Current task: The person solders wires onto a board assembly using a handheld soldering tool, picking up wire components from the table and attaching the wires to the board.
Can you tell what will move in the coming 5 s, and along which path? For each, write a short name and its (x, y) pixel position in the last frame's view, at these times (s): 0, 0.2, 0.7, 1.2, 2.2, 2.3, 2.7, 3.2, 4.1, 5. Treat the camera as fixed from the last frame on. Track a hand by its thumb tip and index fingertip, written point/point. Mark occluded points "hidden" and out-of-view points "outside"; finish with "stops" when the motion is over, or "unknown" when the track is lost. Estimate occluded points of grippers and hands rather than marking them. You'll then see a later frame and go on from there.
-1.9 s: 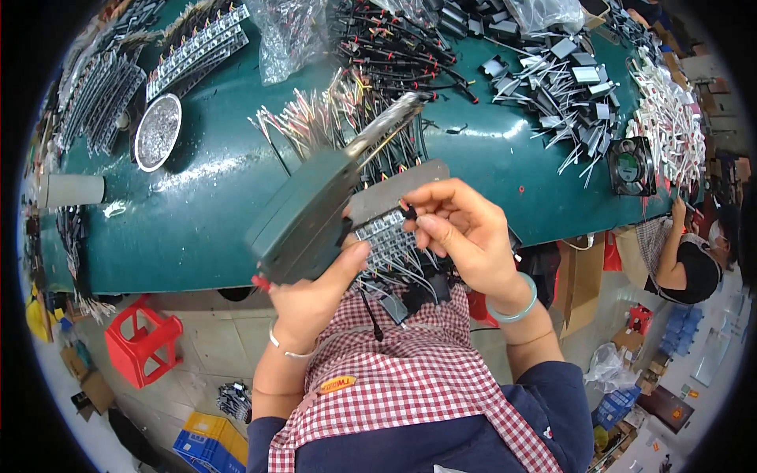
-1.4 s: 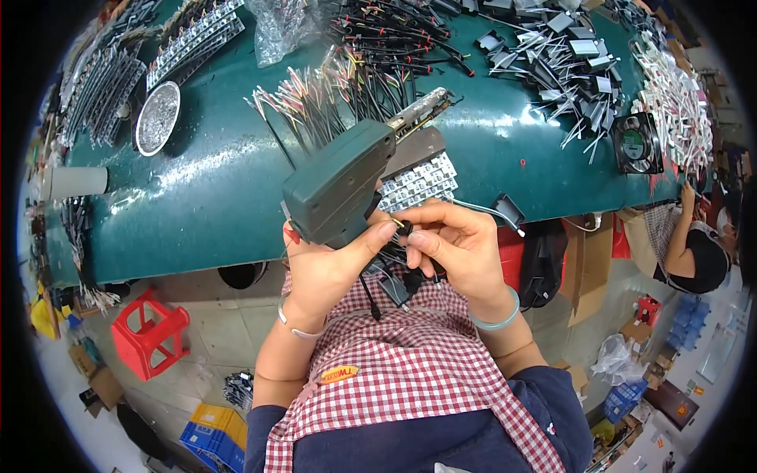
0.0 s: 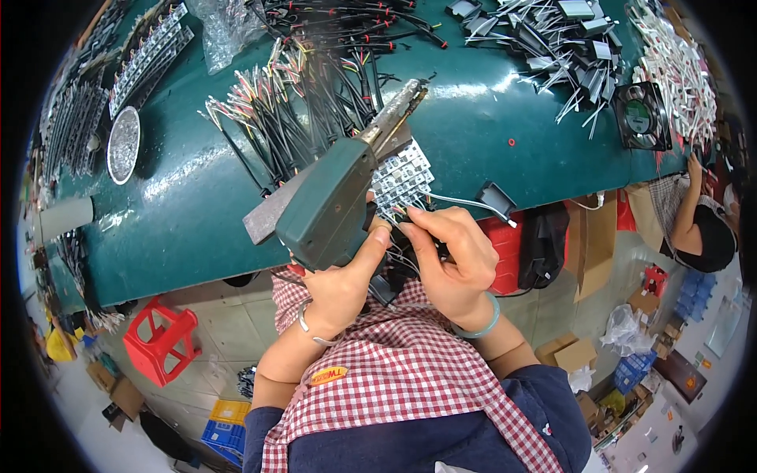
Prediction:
dark green soldering gun: (334, 199) (333, 189) (332, 188) (329, 232) (323, 289) (326, 288) (331, 284) (337, 283) (327, 288) (326, 287)
short black cable with coloured leads: (405, 219) (403, 221) (400, 226) (439, 206) (443, 212) stops
left hand: (385, 233)/(365, 195) (385, 217)/(362, 181) (385, 221)/(365, 180) (368, 258)/(371, 244) (337, 303)/(334, 282) (340, 299)/(339, 279) (345, 296)/(344, 275) (347, 294)/(347, 278) (339, 299)/(339, 280) (339, 301)/(338, 279)
right hand: (408, 224)/(414, 207) (407, 230)/(412, 213) (402, 234)/(408, 219) (430, 207)/(440, 192) (432, 205)/(442, 193) stops

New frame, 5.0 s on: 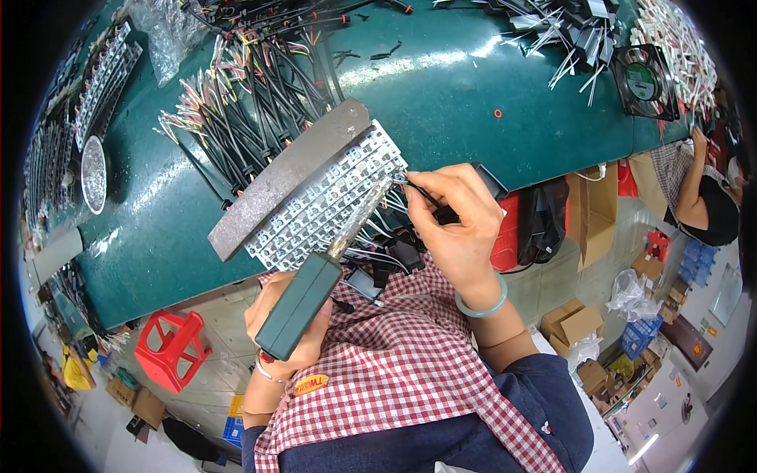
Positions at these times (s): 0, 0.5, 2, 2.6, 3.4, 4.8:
dark green soldering gun: (306, 292) (310, 291) (307, 297) (311, 294) (149, 353) (165, 235)
left hand: (323, 304)/(317, 284) (326, 302)/(321, 283) (321, 304)/(317, 287) (321, 304)/(319, 290) (158, 344)/(147, 321) (214, 246)/(182, 222)
right hand: (415, 190)/(416, 177) (413, 192)/(415, 177) (411, 188)/(415, 175) (413, 189)/(415, 176) (421, 187)/(424, 173) (416, 191)/(405, 152)

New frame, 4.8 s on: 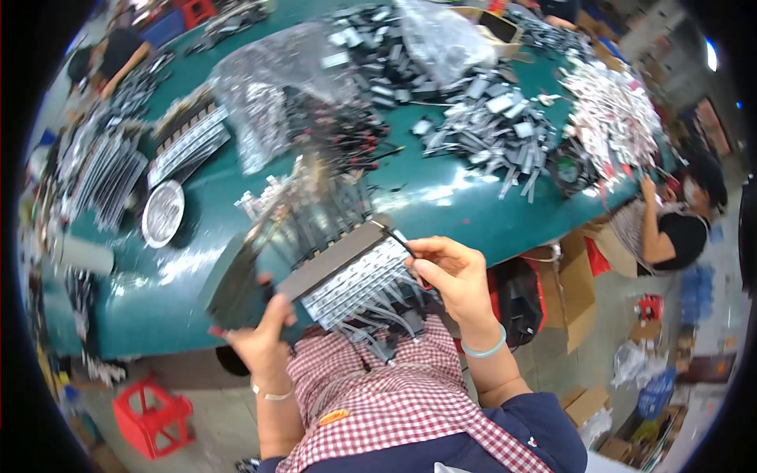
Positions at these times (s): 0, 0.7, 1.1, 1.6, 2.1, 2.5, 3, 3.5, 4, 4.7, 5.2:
dark green soldering gun: (239, 278) (319, 276) (303, 279) (316, 282) (337, 284) (320, 330) (322, 360) (332, 353) (317, 365) (318, 363) (329, 356)
short black cable with coloured leads: (402, 244) (372, 314) (360, 302) (370, 300) (388, 299) (417, 292) (414, 292) (414, 292) (414, 292) (418, 289) (415, 295)
left hand: (277, 294)/(253, 274) (352, 302)/(338, 281) (346, 302)/(320, 272) (359, 301)/(332, 272) (377, 304)/(359, 277) (352, 345)/(345, 332) (340, 372)/(334, 354) (343, 365)/(340, 349) (333, 374)/(329, 358) (333, 374)/(326, 355) (340, 369)/(337, 352)
right hand: (415, 264)/(407, 243) (381, 319)/(374, 295) (366, 307)/(363, 292) (374, 305)/(373, 292) (389, 306)/(394, 290) (404, 286)/(409, 277) stops

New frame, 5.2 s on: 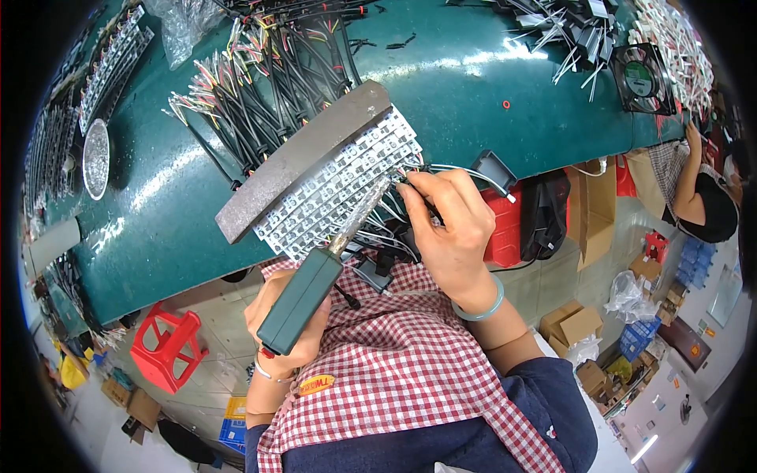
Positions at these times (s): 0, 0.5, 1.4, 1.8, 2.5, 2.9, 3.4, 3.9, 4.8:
dark green soldering gun: (307, 289) (308, 288) (301, 294) (301, 294) (309, 292) (286, 304) (84, 298) (131, 292) (223, 221)
short black cable with coloured leads: hidden hidden hidden hidden hidden hidden hidden (360, 6) (343, 250)
left hand: (323, 304)/(317, 284) (321, 301)/(315, 285) (318, 307)/(312, 288) (320, 304)/(312, 287) (320, 302)/(311, 278) (309, 310)/(300, 294) (104, 276)/(93, 274) (158, 278)/(139, 273) (287, 250)/(244, 208)
right hand: (405, 189)/(414, 177) (407, 188)/(414, 177) (406, 189)/(414, 178) (408, 186)/(414, 176) (403, 188)/(412, 177) (404, 187)/(412, 176) (411, 183)/(415, 179) (366, 15)/(366, 0) (384, 248)/(377, 239)

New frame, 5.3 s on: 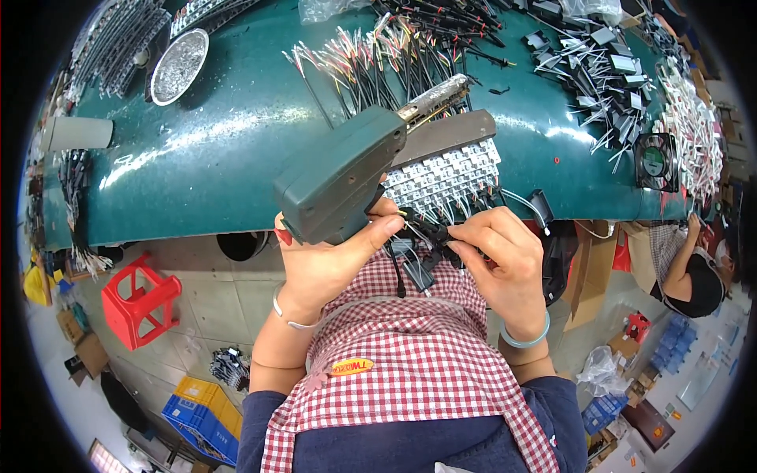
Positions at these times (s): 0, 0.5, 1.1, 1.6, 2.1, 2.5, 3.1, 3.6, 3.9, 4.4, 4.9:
dark green soldering gun: (343, 171) (357, 184) (362, 184) (375, 189) (351, 232) (333, 271) (350, 270) (355, 270) (338, 277) (353, 267) (326, 266)
short black cable with coloured leads: (434, 233) (423, 232) (419, 228) (434, 223) (470, 229) (472, 225) stops
left hand: (394, 213)/(374, 171) (403, 223)/(388, 190) (405, 229)/(387, 179) (417, 224)/(399, 183) (392, 249)/(387, 237) (356, 290)/(350, 263) (361, 290)/(360, 268) (364, 287)/(363, 268) (352, 292)/(352, 273) (360, 285)/(361, 266) (346, 289)/(340, 260)
right hand: (456, 244)/(459, 232) (410, 241)/(418, 216) (415, 240)/(413, 218) (431, 233)/(441, 213) (455, 218)/(465, 205) (456, 214)/(468, 204) stops

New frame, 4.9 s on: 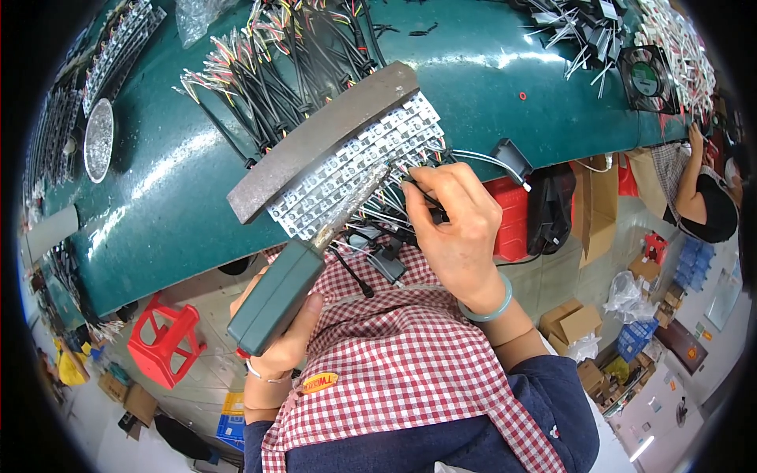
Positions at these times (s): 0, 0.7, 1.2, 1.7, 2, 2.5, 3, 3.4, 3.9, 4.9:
dark green soldering gun: (285, 285) (302, 276) (308, 275) (117, 387) (149, 309) (300, 281) (303, 275) (289, 284) (303, 279) (288, 298)
left hand: (312, 302)/(297, 275) (321, 295)/(311, 273) (321, 292)/(313, 273) (150, 319)/(121, 311) (197, 298)/(161, 272) (318, 297)/(308, 274) (320, 292)/(309, 275) (311, 299)/(300, 279) (318, 296)/(310, 278) (310, 307)/(301, 293)

